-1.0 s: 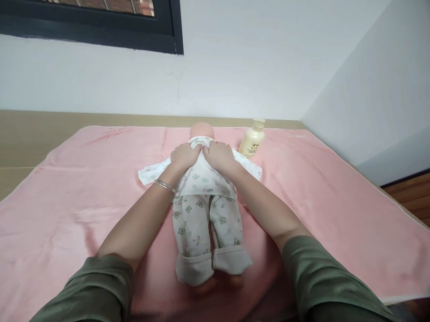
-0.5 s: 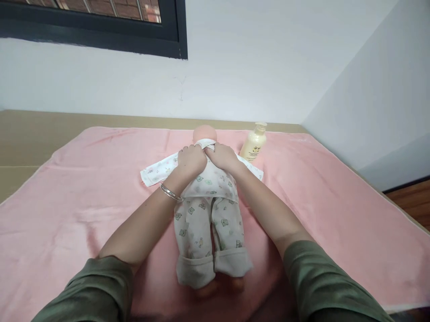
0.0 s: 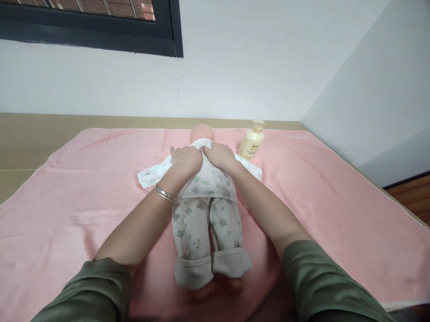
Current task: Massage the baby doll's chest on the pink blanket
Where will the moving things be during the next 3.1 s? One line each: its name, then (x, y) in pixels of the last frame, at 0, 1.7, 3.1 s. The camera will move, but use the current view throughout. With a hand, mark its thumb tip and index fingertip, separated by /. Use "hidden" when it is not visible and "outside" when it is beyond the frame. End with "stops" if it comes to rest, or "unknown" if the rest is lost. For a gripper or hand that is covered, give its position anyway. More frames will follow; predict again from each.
right hand: (204, 147)/(207, 154) (204, 148)/(208, 151) (205, 144)/(211, 139)

